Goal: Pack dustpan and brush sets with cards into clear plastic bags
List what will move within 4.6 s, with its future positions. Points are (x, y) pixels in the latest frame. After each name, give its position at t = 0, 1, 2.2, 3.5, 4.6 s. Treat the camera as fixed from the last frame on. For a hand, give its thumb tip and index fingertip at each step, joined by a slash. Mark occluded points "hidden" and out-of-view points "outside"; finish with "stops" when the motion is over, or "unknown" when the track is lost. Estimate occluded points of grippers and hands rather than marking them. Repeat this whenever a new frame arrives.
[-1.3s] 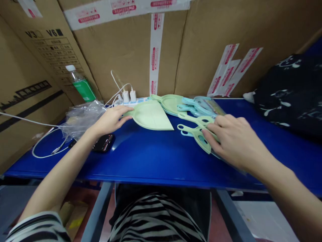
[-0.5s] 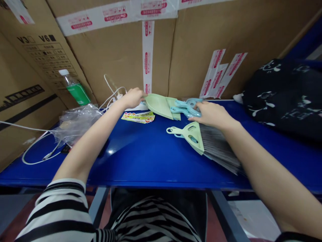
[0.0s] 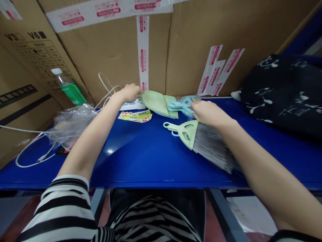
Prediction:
green dustpan: (155, 103) (163, 104) hidden (162, 105) (162, 105)
green brush with grey bristles: (195, 136) (195, 136) (208, 141) (199, 135) (199, 135)
light blue dustpan: (188, 105) (187, 105) (174, 107) (145, 136) (144, 135)
light blue brush: (186, 106) (186, 106) (171, 106) (143, 135) (142, 134)
clear plastic bag: (194, 101) (192, 101) (182, 108) (149, 139) (148, 139)
yellow printed card: hidden hidden (184, 107) (149, 137) (146, 136)
left hand: (139, 97)/(144, 95) (149, 101)/(156, 98) (150, 112)/(163, 106) (125, 137)/(135, 135) (124, 136)/(134, 135)
right hand: (194, 114)/(191, 112) (193, 113)/(190, 112) (197, 135)/(208, 135) (166, 144)/(165, 134) (162, 135)/(164, 139)

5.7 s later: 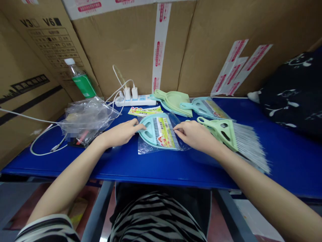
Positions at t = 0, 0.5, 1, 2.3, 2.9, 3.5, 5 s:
light blue dustpan: (157, 132) (157, 132) (157, 132) (157, 132) (157, 132) (158, 136) (158, 125)
yellow printed card: (165, 132) (165, 133) (165, 133) (164, 133) (177, 129) (144, 110) hidden
left hand: (135, 131)/(145, 131) (135, 131)/(145, 130) (134, 131)/(145, 131) (135, 131)/(145, 130) (134, 131)/(145, 130) (133, 134)/(143, 134) (133, 123)/(143, 122)
right hand: (176, 130)/(173, 135) (176, 130)/(173, 135) (173, 130)/(166, 130) (165, 135)/(160, 126) (179, 123)/(169, 114) (153, 108)/(145, 107) (168, 123)/(172, 106)

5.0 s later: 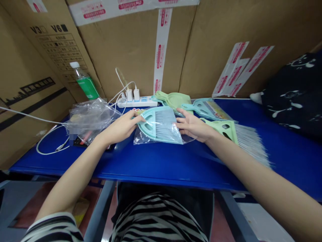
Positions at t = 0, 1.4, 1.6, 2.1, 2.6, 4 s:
light blue dustpan: (160, 126) (163, 128) (163, 130) (163, 131) (163, 132) (159, 128)
light blue brush: (157, 125) (159, 127) (160, 129) (160, 130) (160, 132) (203, 109)
clear plastic bag: (162, 131) (97, 108) (99, 113) (99, 116) (92, 117) (92, 117)
left hand: (135, 124)/(145, 123) (82, 118)/(89, 115) (102, 120)/(93, 118) (105, 115)/(104, 118) (138, 136)/(137, 130) (136, 130)/(136, 124)
right hand: (169, 124)/(173, 107) (171, 125)/(173, 105) (172, 126)/(172, 108) (169, 129)/(169, 110) (169, 132)/(167, 112) (190, 116)/(194, 123)

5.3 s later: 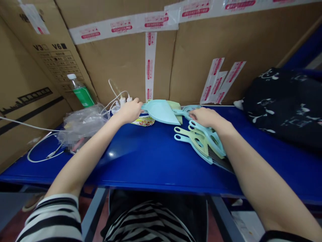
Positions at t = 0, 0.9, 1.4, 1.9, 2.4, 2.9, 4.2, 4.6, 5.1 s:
light blue dustpan: (162, 112) (162, 106) (172, 109) stops
light blue dustpan: (191, 110) (195, 108) (193, 108) (192, 108) (193, 110) (174, 115) (159, 142) (145, 148) (148, 147)
light blue brush: (189, 111) (193, 109) (191, 109) (191, 109) (192, 110) (172, 115) (157, 141) (142, 146) (145, 146)
clear plastic bag: (197, 108) (199, 106) (197, 105) (196, 105) (197, 107) (177, 113) (164, 146) (149, 151) (152, 151)
yellow printed card: hidden hidden hidden hidden hidden hidden (167, 144) (150, 149) (154, 149)
left hand: (142, 110)/(140, 108) (146, 100)/(149, 97) (156, 103)/(161, 102) (196, 130)/(198, 127) (189, 133)/(186, 130) (165, 127)/(165, 122) (138, 137)/(137, 134) (123, 144)/(125, 140) (127, 146)/(130, 141)
right hand: (194, 120)/(191, 123) (197, 113)/(193, 112) (195, 113)/(189, 112) (194, 112)/(191, 111) (196, 111)/(193, 111) (182, 119)/(176, 119) (176, 115)/(172, 117) (168, 121)/(165, 118) (175, 121)/(167, 118)

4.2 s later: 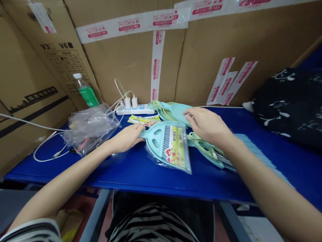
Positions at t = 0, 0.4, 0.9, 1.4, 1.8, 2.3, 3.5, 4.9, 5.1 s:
light blue dustpan: (166, 144) (151, 149) (154, 148) (156, 146) (154, 145) (154, 144) (153, 145) (153, 156) (153, 156)
light blue brush: (164, 143) (148, 147) (151, 147) (153, 145) (152, 144) (151, 144) (150, 144) (149, 153) (149, 153)
clear plastic bag: (171, 148) (154, 153) (158, 152) (158, 149) (156, 147) (161, 147) (160, 148) (161, 161) (161, 160)
yellow printed card: (177, 146) (158, 151) (163, 151) (164, 148) (163, 142) (163, 145) (161, 146) (149, 119) (145, 123)
left hand: (144, 138)/(144, 135) (129, 145)/(131, 140) (133, 146)/(136, 142) (136, 147)/(136, 142) (136, 147)/(135, 141) (134, 147)/(133, 142) (132, 146)/(132, 142) (129, 150)/(132, 146) (128, 150)/(130, 147)
right hand: (185, 116)/(180, 118) (175, 122)/(172, 118) (183, 122)/(174, 118) (165, 156)/(166, 148) (170, 159)/(169, 168) (176, 146)/(177, 148) (168, 139)/(170, 146) (154, 116)/(146, 110) (149, 118)/(145, 113)

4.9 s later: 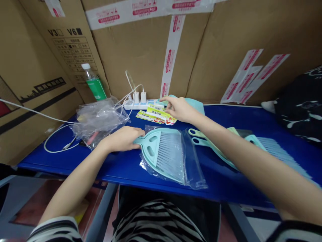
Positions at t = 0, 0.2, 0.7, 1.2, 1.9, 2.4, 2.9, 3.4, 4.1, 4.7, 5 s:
light blue dustpan: (164, 153) (164, 153) (160, 139) (166, 136) (177, 127) (170, 137) (174, 135) (176, 133) (194, 111) (198, 108) (199, 107)
light blue brush: (159, 150) (159, 150) (156, 137) (162, 134) (174, 125) (165, 136) (170, 135) (179, 130) (278, 134) (272, 149) (255, 138)
clear plastic bag: (175, 159) (175, 159) (168, 144) (172, 141) (124, 106) (107, 113) (102, 116) stops
yellow printed card: (161, 114) (156, 119) (153, 115) stops
left hand: (139, 145)/(141, 141) (138, 145)/(140, 143) (135, 136)/(138, 132) (143, 134)/(149, 126) (102, 114)/(118, 110) (102, 126)/(103, 113) (149, 135)/(148, 132) (157, 138)/(155, 132) (175, 111)/(170, 108) (180, 102)/(187, 104) (183, 100)/(188, 103)
right hand: (166, 111)/(157, 104) (160, 113)/(155, 108) (182, 133)/(177, 129) (175, 133)/(175, 127) (187, 128)/(182, 120) (177, 134)/(176, 128) (196, 118)/(188, 110) (167, 152)/(172, 150) (261, 131)/(266, 146) (253, 145)/(260, 158) (243, 144)/(245, 150)

